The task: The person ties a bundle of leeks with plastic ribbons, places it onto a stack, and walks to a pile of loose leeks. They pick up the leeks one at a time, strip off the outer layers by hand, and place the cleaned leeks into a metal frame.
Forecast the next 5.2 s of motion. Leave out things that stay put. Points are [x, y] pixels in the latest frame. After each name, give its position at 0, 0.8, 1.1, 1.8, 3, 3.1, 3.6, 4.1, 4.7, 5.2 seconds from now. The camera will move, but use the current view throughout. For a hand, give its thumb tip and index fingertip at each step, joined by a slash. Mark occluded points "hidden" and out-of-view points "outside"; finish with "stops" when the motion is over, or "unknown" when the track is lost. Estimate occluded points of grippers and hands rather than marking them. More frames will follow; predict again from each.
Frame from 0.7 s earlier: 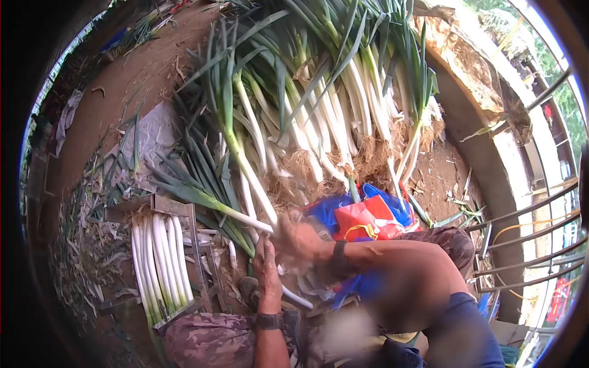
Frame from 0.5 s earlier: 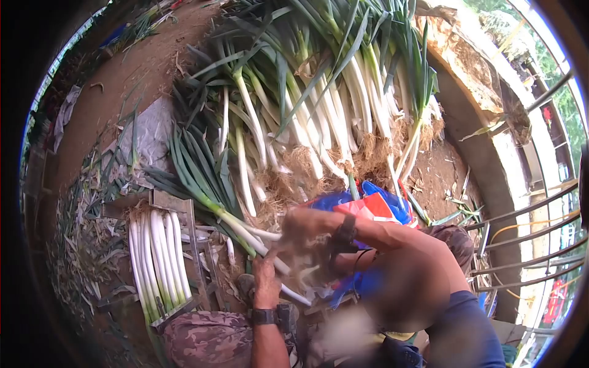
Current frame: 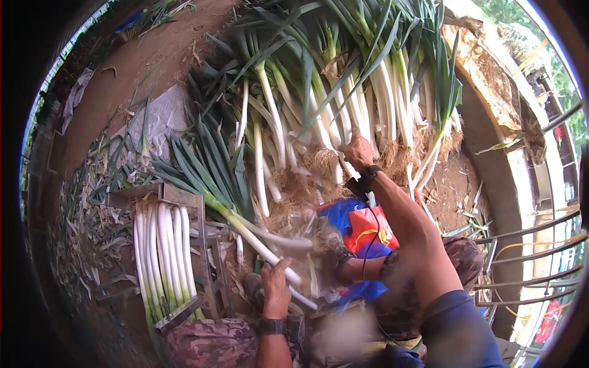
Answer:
leek with white stalk and green leaves: [252, 240] [249, 252] [249, 250] [255, 258] [277, 256] [274, 257] [266, 267] [268, 305] outside hidden
leek with white stalk and green leaves: [329, 124] [279, 158] [278, 192] [278, 192] [278, 192] [278, 192] [278, 192] [278, 192] [278, 192] hidden
leek with thick curved white stalk: hidden hidden [329, 117] [367, 83] [276, 225] [274, 226] [270, 240] [281, 300] outside hidden
leek with white stalk and green leaves: hidden hidden hidden hidden [396, 100] [396, 98] [385, 87] [294, 309] outside hidden
left hand: [287, 264]/[279, 254] [286, 280]/[277, 263] [279, 271]/[273, 260] [286, 273]/[282, 261] [314, 288]/[314, 282] [313, 286]/[312, 281] [296, 289]/[299, 273] [300, 317]/[317, 306] outside outside
right hand: [342, 145]/[352, 136] [296, 231]/[296, 223] [333, 160]/[337, 160] [397, 128]/[381, 133] [383, 134]/[394, 132] [383, 134]/[394, 132] [370, 140]/[378, 141] [355, 351]/[329, 352] [289, 363]/[267, 364] unknown

